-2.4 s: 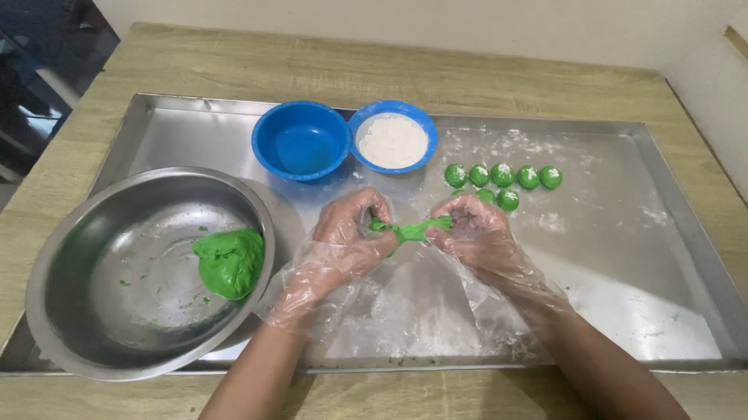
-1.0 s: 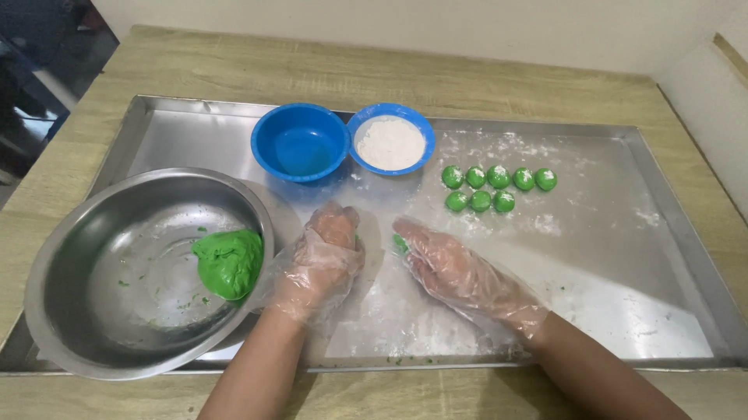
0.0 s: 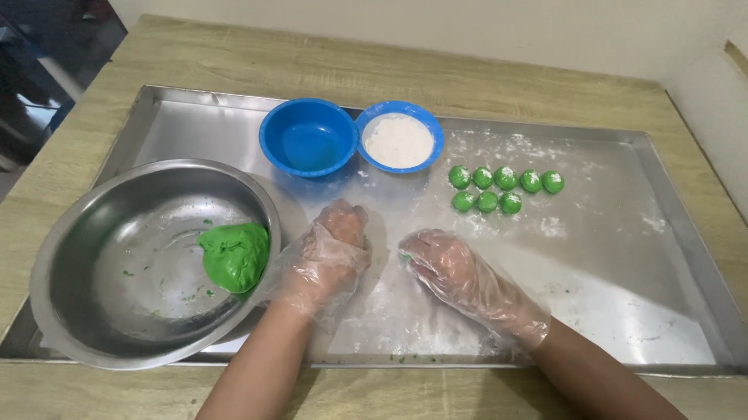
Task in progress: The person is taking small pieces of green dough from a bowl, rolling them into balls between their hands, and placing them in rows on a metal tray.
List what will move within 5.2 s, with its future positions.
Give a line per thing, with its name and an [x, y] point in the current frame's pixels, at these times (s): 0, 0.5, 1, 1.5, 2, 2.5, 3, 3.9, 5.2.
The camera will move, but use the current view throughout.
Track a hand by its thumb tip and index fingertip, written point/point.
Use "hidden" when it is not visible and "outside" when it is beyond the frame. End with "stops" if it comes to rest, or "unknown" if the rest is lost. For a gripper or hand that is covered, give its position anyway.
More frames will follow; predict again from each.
small green dough ball: [407, 255] [411, 249] [414, 243] [418, 236] [419, 234] [421, 231] [422, 228] [423, 224] hidden
left hand: [370, 245]/[364, 239] [364, 239]/[356, 234] [357, 241]/[360, 229] [358, 233]/[354, 233] [356, 233]/[353, 232] [355, 235]/[354, 231] [358, 235]/[352, 234] [356, 240]/[351, 238] [371, 247]/[367, 230]
right hand: [431, 245]/[422, 230] [416, 251]/[406, 236] [421, 281]/[393, 258] [416, 266]/[412, 217] [394, 290]/[379, 243] [387, 311]/[375, 262] [411, 264]/[418, 210] [412, 258]/[423, 199] [446, 249]/[422, 246]

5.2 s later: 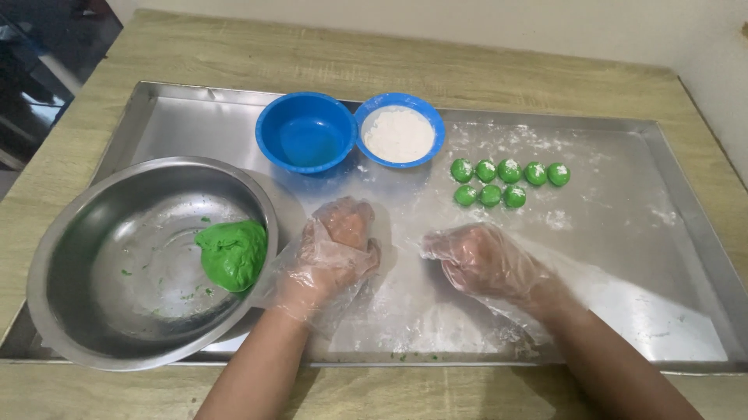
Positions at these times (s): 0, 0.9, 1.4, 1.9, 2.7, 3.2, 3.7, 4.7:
small green dough ball: hidden [443, 250] [441, 225] [490, 177] [429, 238] hidden hidden hidden
green dough scrap: hidden hidden [363, 236] [367, 231] [378, 212] [367, 216] [362, 227] [357, 236]
left hand: [369, 245]/[366, 227] [371, 239]/[370, 225] [352, 239]/[345, 223] [348, 245]/[348, 234] [380, 223]/[381, 221] [376, 221]/[362, 223] [364, 233]/[351, 233] [355, 247]/[343, 243]
right hand: [447, 245]/[422, 242] [436, 258]/[443, 246] [441, 233]/[435, 217] [470, 183]/[481, 166] [421, 249]/[412, 228] [390, 294]/[384, 262] [393, 285]/[392, 231] [396, 290]/[383, 253]

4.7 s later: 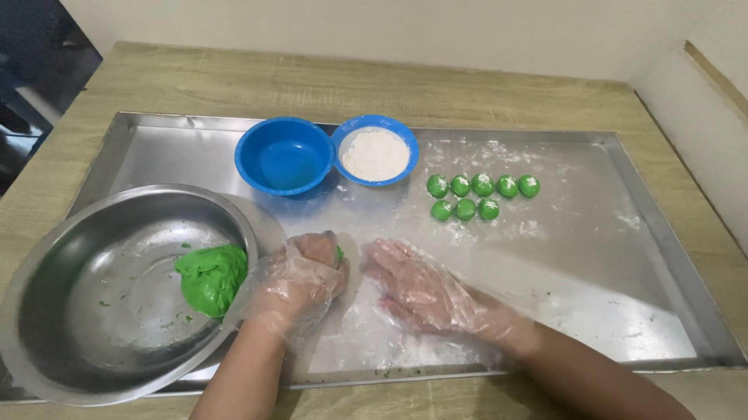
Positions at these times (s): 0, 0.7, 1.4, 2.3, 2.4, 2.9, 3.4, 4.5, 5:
green dough scrap: [339, 253] [339, 253] [339, 255] [371, 239] [379, 242] [389, 252] [387, 253] [349, 235] [345, 227]
left hand: [337, 264]/[325, 261] [332, 266]/[323, 266] [342, 262]/[328, 260] [376, 252]/[372, 238] [382, 249]/[376, 246] [391, 256]/[376, 270] [383, 260]/[365, 276] [343, 250]/[337, 261] [339, 249]/[326, 244]
right hand: [378, 305]/[365, 269] [412, 278]/[407, 260] [424, 249]/[408, 251] [411, 246]/[405, 247] [405, 251]/[399, 245] [407, 256]/[405, 251] [419, 236]/[418, 234] [420, 241]/[411, 241] [408, 278]/[412, 263]

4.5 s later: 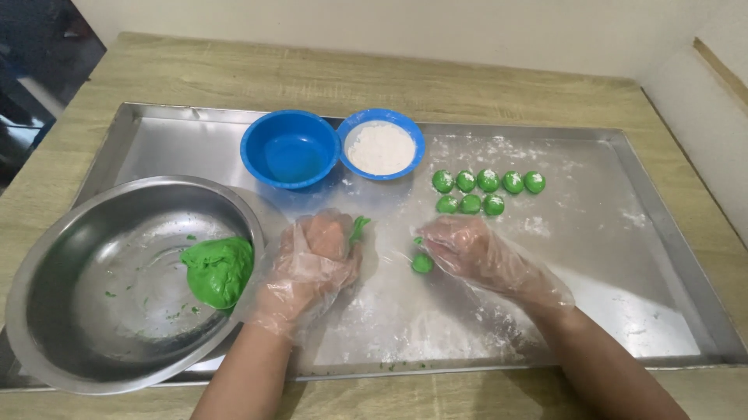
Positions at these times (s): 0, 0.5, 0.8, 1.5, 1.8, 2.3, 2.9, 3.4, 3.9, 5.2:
small green dough ball: [422, 264] [421, 262] [418, 256] [411, 245] [409, 238] [414, 245] [416, 248] [423, 232] [417, 226] [412, 240]
left hand: [349, 244]/[344, 254] [346, 243]/[333, 237] [352, 240]/[341, 230] [401, 240]/[398, 247] [416, 249]/[396, 263] [415, 246]/[409, 245] [426, 245]/[430, 258] [417, 254]/[416, 211] [405, 234]/[405, 231] [409, 231]/[398, 227]
right hand: [427, 236]/[418, 236] [414, 273]/[418, 258] [412, 260]/[409, 252] [420, 256]/[414, 223] [424, 247]/[421, 224] [426, 236]/[416, 228] [407, 263]/[401, 233] [410, 241]/[414, 224] [421, 233]/[430, 205] [419, 241]/[409, 222]

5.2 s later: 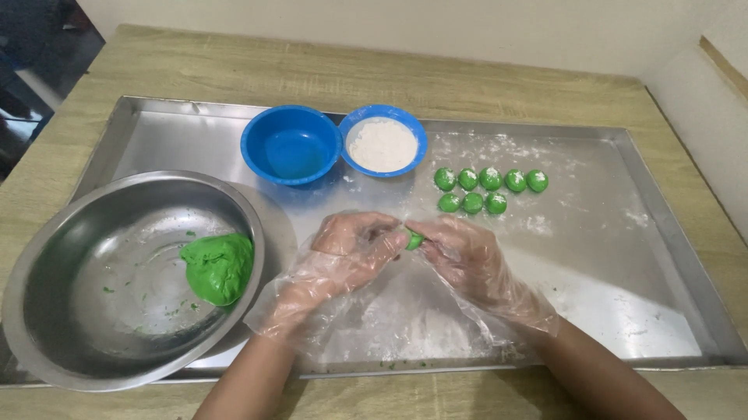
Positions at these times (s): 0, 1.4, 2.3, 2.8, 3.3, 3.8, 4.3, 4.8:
left hand: [411, 231]/[400, 226] [423, 247]/[430, 227] [356, 239]/[351, 219] [350, 245]/[340, 240] [346, 239]/[335, 241] [339, 244]/[335, 245] [337, 244]/[335, 244] [344, 242]/[339, 248]
right hand: [421, 240]/[411, 221] [424, 239]/[411, 215] [409, 282]/[392, 241] [383, 269]/[382, 224] [373, 307]/[374, 284] [385, 292]/[377, 260] [392, 285]/[386, 247] [390, 303]/[369, 272]

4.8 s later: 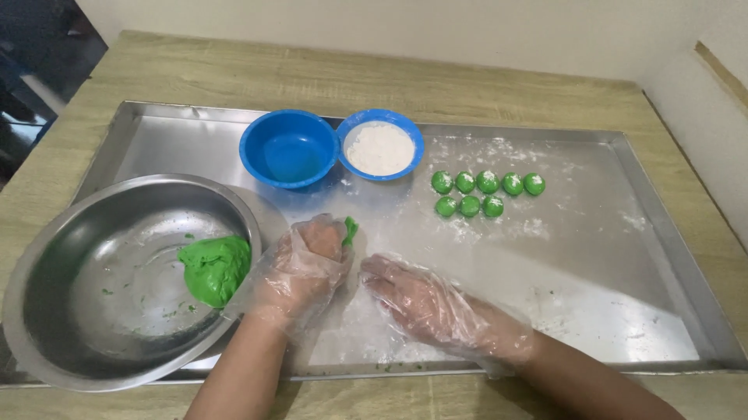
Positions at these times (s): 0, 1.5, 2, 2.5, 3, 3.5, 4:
left hand: [341, 244]/[337, 250] [410, 255]/[420, 247] [400, 253]/[406, 268] [401, 239]/[398, 270] [400, 233]/[388, 274] [403, 231]/[397, 269] [396, 232]/[399, 266]
right hand: [387, 305]/[366, 274] [397, 261]/[405, 230] [390, 262]/[399, 239] [391, 251]/[397, 240] [390, 258]/[401, 243] [387, 263]/[400, 237] [402, 249]/[403, 235]

